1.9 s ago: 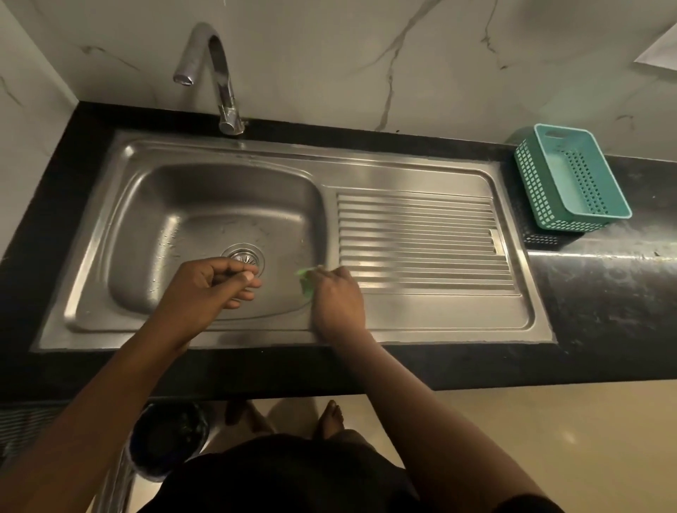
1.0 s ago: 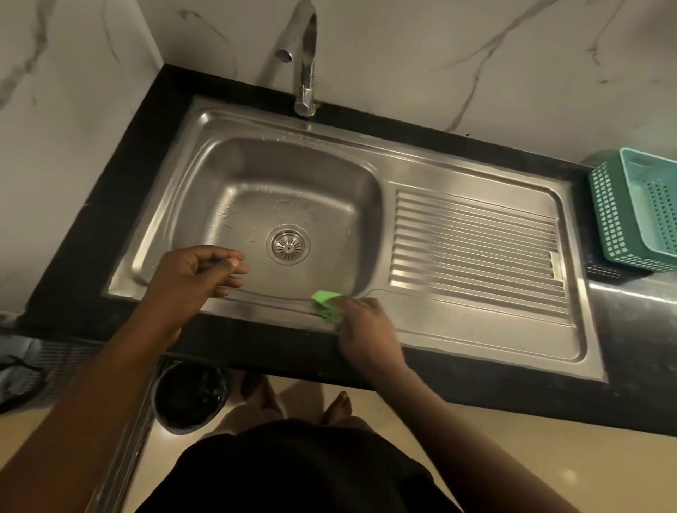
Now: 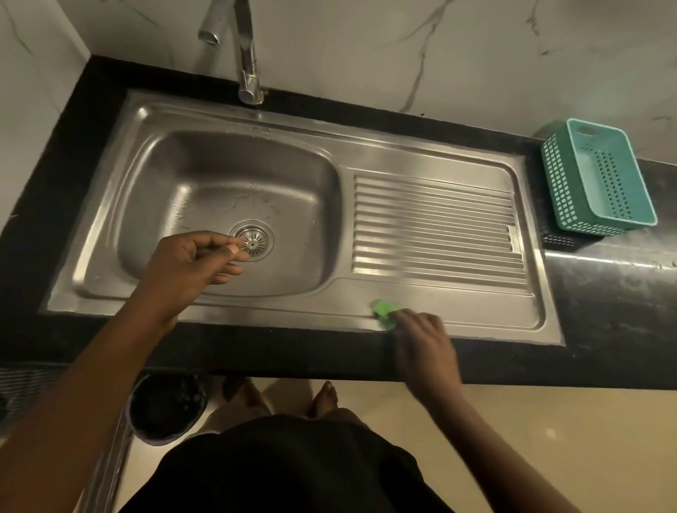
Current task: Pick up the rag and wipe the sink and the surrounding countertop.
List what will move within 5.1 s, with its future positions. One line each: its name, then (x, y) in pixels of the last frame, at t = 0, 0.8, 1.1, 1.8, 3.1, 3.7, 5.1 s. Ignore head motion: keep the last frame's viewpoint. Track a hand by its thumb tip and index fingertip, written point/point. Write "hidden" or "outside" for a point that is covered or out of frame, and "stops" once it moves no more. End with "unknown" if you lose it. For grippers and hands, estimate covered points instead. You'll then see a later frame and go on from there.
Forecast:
green rag: (384, 312) (516, 322) (487, 312) (520, 313) (507, 156) (326, 136) (190, 106)
left hand: (231, 246)/(241, 243) (275, 255)/(286, 251) (285, 261)/(296, 256) (295, 259)/(306, 256) (368, 244)/(376, 240) (314, 239)/(322, 231) (147, 228)/(154, 218)
right hand: (397, 338)/(393, 314) (527, 351)/(524, 328) (492, 322)/(486, 317) (528, 329)/(537, 314) (515, 159)/(510, 164) (340, 143)/(335, 138) (198, 128)/(195, 97)

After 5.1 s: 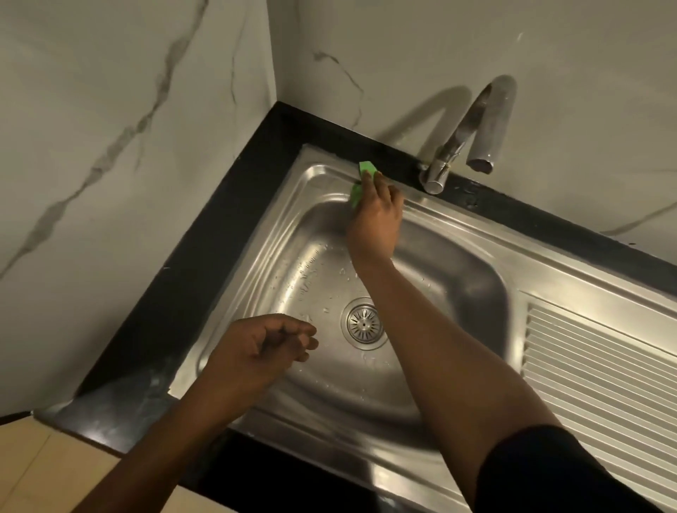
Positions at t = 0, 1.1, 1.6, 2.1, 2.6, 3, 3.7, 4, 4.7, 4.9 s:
green rag: (363, 180) (217, 332) (290, 189) (324, 309) (371, 474) (183, 392) (472, 509) (398, 470) (429, 438) (433, 430)
left hand: (299, 338)/(311, 330) (261, 384)/(273, 375) (189, 382)/(200, 381) (182, 367)/(192, 356) (191, 345)/(203, 335) (185, 348)/(199, 336) (252, 342)/(266, 337) (280, 348)/(293, 346) (303, 358)/(318, 357) (299, 358)/(314, 358)
right hand: (363, 204)/(372, 171) (249, 334)/(214, 317) (300, 197)/(292, 180) (219, 398)/(206, 378) (405, 475)/(374, 465) (225, 405)/(199, 383) outside/(472, 504) (420, 485)/(396, 461) (433, 427)/(432, 424) (456, 386)/(449, 384)

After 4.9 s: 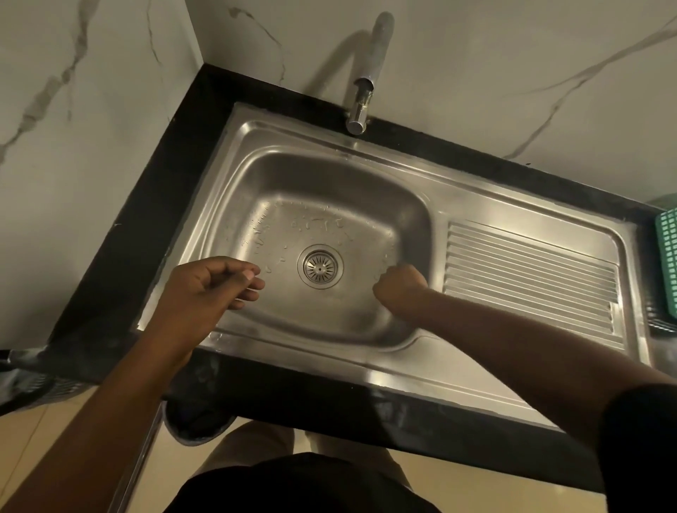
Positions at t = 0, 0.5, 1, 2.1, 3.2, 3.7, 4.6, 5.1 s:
green rag: (380, 335) (388, 325) (258, 313) (258, 313) (262, 312) (351, 218) (235, 257) (270, 221)
left hand: (246, 272)/(258, 268) (235, 272)/(247, 266) (225, 274)/(235, 267) (236, 270)/(246, 265) (226, 266)/(236, 260) (219, 262)/(229, 256) (231, 261)/(240, 254) (210, 256)/(219, 248)
right hand: (396, 298)/(391, 299) (383, 311)/(382, 306) (257, 312)/(257, 316) (270, 313)/(264, 310) (284, 309)/(271, 309) (350, 223)/(357, 225) (255, 264)/(246, 262) (272, 225)/(272, 219)

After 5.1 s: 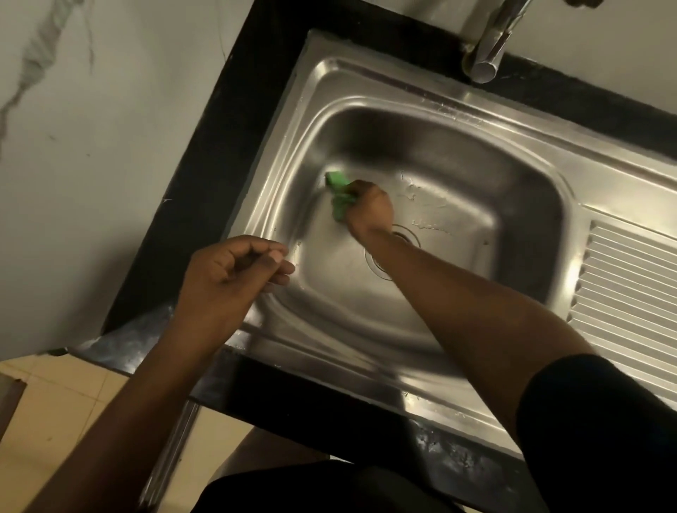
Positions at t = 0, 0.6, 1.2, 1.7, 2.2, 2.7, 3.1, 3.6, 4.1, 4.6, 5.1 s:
green rag: (340, 195) (282, 256) (286, 185) (284, 252) (309, 202) (298, 242) (428, 191) (389, 186) (425, 240) (496, 183) (401, 133)
left hand: (273, 255)/(285, 248) (240, 252)/(249, 244) (238, 262)/(249, 255) (255, 251)/(265, 246) (259, 271)/(270, 268) (276, 267)/(286, 261) (297, 267)/(309, 261) (297, 264)/(308, 261) (311, 262)/(325, 256) (321, 262)/(332, 257) (311, 255)/(324, 250)
right hand: (342, 201)/(342, 192) (292, 269)/(289, 259) (300, 209)/(292, 186) (302, 263)/(291, 256) (309, 210)/(304, 204) (319, 243)/(306, 243) (439, 206)/(442, 199) (392, 209)/(390, 193) (437, 253)/(432, 242) (498, 185)/(516, 186) (389, 166)/(388, 136)

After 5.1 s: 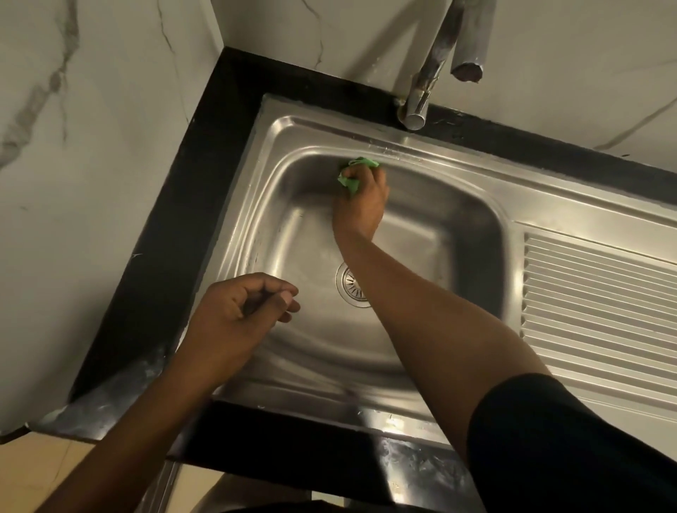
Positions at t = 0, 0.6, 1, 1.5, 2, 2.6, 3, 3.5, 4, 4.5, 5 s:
green rag: (354, 173) (430, 199) (316, 162) (468, 177) (317, 168) (402, 287) (454, 330) (509, 357) (565, 364) (546, 384) (514, 414)
left hand: (284, 291)/(296, 285) (273, 306)/(285, 300) (256, 309)/(267, 303) (286, 306)/(293, 298) (259, 308)/(271, 303) (373, 295)/(377, 298) (406, 304)/(409, 342) (493, 352)/(503, 354) (546, 375)/(511, 328) (494, 362)/(512, 376) (506, 379)/(534, 385)
right hand: (347, 203)/(343, 178) (409, 212)/(415, 198) (313, 184)/(314, 172) (467, 186)/(475, 182) (329, 166)/(321, 154) (425, 293)/(424, 268) (494, 321)/(481, 281) (561, 319)/(531, 300) (572, 402)/(564, 326) (586, 365)/(562, 374) (543, 429)/(532, 375)

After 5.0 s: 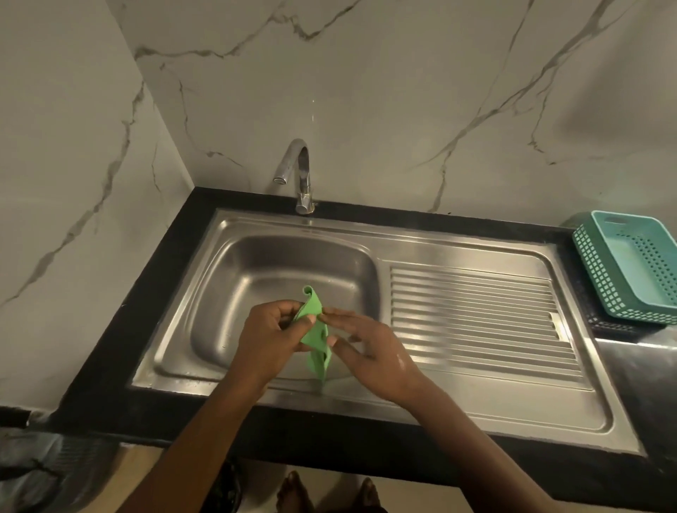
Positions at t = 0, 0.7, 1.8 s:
green rag: (314, 331) (399, 351) (676, 259)
left hand: (312, 315)/(317, 310) (375, 295)/(387, 290) (641, 232)/(649, 223)
right hand: (330, 337)/(321, 308) (411, 359)/(402, 337) outside

